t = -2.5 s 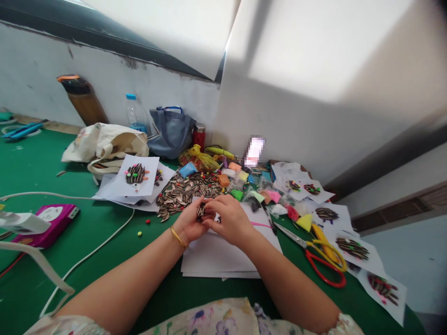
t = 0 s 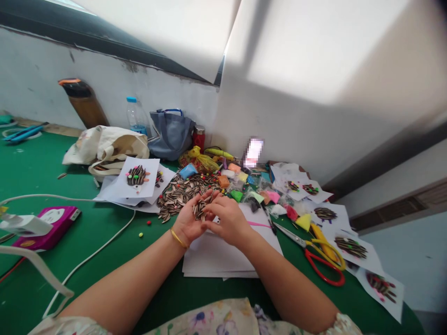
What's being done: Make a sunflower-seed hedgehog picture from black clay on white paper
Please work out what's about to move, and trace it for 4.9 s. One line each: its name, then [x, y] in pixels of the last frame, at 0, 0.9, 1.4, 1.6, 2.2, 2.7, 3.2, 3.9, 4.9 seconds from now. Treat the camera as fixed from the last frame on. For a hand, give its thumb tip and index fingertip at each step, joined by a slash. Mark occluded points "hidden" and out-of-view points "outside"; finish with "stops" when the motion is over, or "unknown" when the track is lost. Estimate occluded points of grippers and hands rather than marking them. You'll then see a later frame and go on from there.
single striped sunflower seed: hidden hidden [221, 196] [231, 204] [228, 221] [227, 222] hidden hidden hidden
left hand: [203, 196]/[212, 190] [204, 196]/[213, 190] [204, 196]/[210, 193] [201, 194]/[202, 199] [208, 194]/[208, 202] stops
right hand: [203, 222]/[204, 215] [213, 208]/[209, 206] [226, 200]/[219, 199] [236, 207]/[229, 205] [231, 224]/[227, 225] [232, 225]/[227, 226] [228, 224]/[226, 226] [227, 224]/[226, 226] [225, 221]/[222, 213]

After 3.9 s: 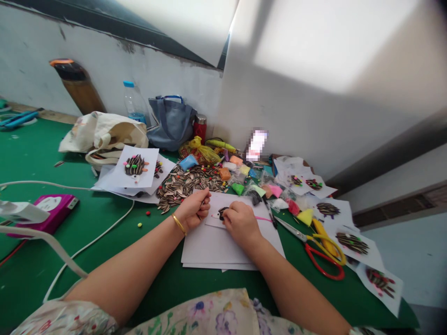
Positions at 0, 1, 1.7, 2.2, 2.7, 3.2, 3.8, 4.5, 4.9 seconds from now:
handful of sunflower seeds: hidden [205, 205] [208, 207] [209, 208] [211, 209] [212, 214] [212, 215] hidden hidden
small yellow clay ball: hidden [205, 210] [210, 210] [210, 210] [210, 211] [216, 210] [219, 205] [231, 205] hidden
left hand: [209, 188]/[209, 195] [209, 193]/[210, 193] [210, 194]/[218, 192] [210, 194]/[217, 191] [211, 193]/[220, 189] [216, 198]/[226, 196] [220, 200]/[225, 198] [229, 203]/[225, 210] [224, 202]/[222, 206]
right hand: [226, 216]/[225, 218] [225, 213]/[222, 205] [220, 212]/[217, 210] [225, 210]/[219, 196] [223, 209]/[221, 208] [219, 210]/[215, 209] [225, 211]/[215, 201] [231, 207]/[230, 206] [238, 212]/[233, 211]

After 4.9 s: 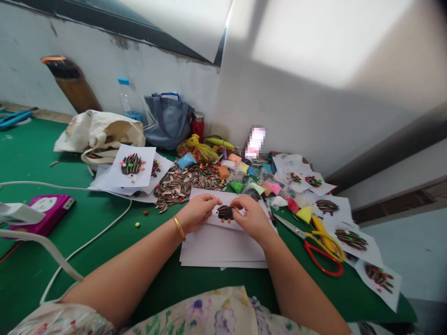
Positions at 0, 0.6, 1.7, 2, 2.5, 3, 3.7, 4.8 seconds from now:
left hand: [222, 200]/[221, 204] [216, 203]/[215, 207] [214, 207]/[215, 211] [214, 207]/[215, 211] [215, 203]/[215, 207] [217, 199]/[218, 203] [211, 193]/[216, 194] [211, 194]/[222, 193]
right hand: [236, 210]/[231, 209] [232, 210]/[228, 210] [230, 210]/[227, 211] [229, 211]/[227, 213] [231, 211]/[228, 211] [231, 212]/[228, 212] [232, 206]/[228, 203] [227, 208]/[223, 209]

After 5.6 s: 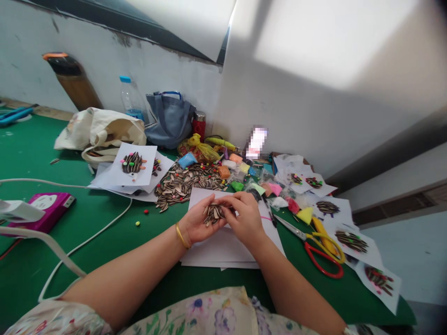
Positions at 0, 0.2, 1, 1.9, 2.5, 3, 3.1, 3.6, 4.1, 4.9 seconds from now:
handful of sunflower seeds: [213, 213] [210, 212] [213, 214] hidden hidden hidden hidden hidden [206, 207] [209, 217]
left hand: [217, 196]/[225, 200] [216, 195]/[227, 196] [218, 199]/[224, 202] [218, 207]/[215, 211] [216, 215]/[219, 216] [217, 217]/[222, 221] [217, 218]/[221, 221] [216, 219]/[220, 221] [215, 191]/[222, 199] [212, 193]/[230, 198]
right hand: [226, 208]/[220, 201] [217, 218]/[213, 213] [226, 206]/[221, 205] [231, 213]/[230, 216] [227, 216]/[227, 218] [226, 216]/[227, 219] [226, 217]/[228, 219] [225, 216]/[228, 219] [229, 212]/[229, 214] [216, 218]/[213, 208]

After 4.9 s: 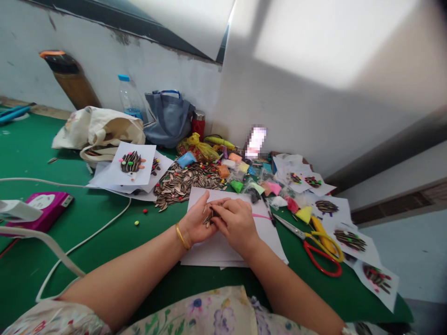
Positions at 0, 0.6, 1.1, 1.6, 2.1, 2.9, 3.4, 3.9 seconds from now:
left hand: [212, 192]/[230, 198] [212, 192]/[220, 196] [210, 190]/[211, 194] stops
right hand: [215, 217]/[213, 207] [239, 201]/[233, 199] [238, 203]/[231, 198] [234, 205]/[228, 204] [232, 205]/[227, 208] [232, 204]/[228, 204] [231, 205]/[227, 207] [230, 205]/[227, 208]

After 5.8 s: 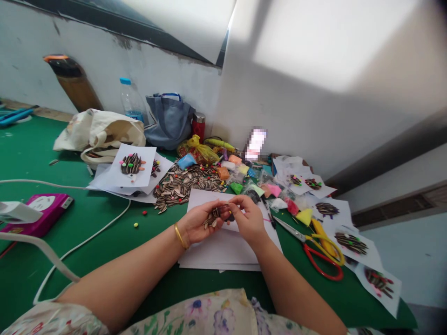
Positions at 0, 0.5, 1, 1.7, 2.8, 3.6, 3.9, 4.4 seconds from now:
handful of sunflower seeds: [212, 217] hidden hidden hidden [201, 207] [211, 209] [210, 214] [213, 217]
left hand: [221, 202]/[227, 205] [226, 204]/[221, 209] [213, 203]/[219, 200] [215, 208]/[223, 204] [209, 193]/[214, 190] [206, 192]/[223, 193] [208, 194]/[225, 195] [215, 197]/[223, 201]
right hand: [232, 204]/[229, 205] [231, 205]/[228, 206] [231, 204]/[228, 204] [229, 205]/[226, 206] [235, 201]/[229, 198] [224, 210]/[220, 210] [219, 213]/[214, 208] [224, 208]/[219, 205]

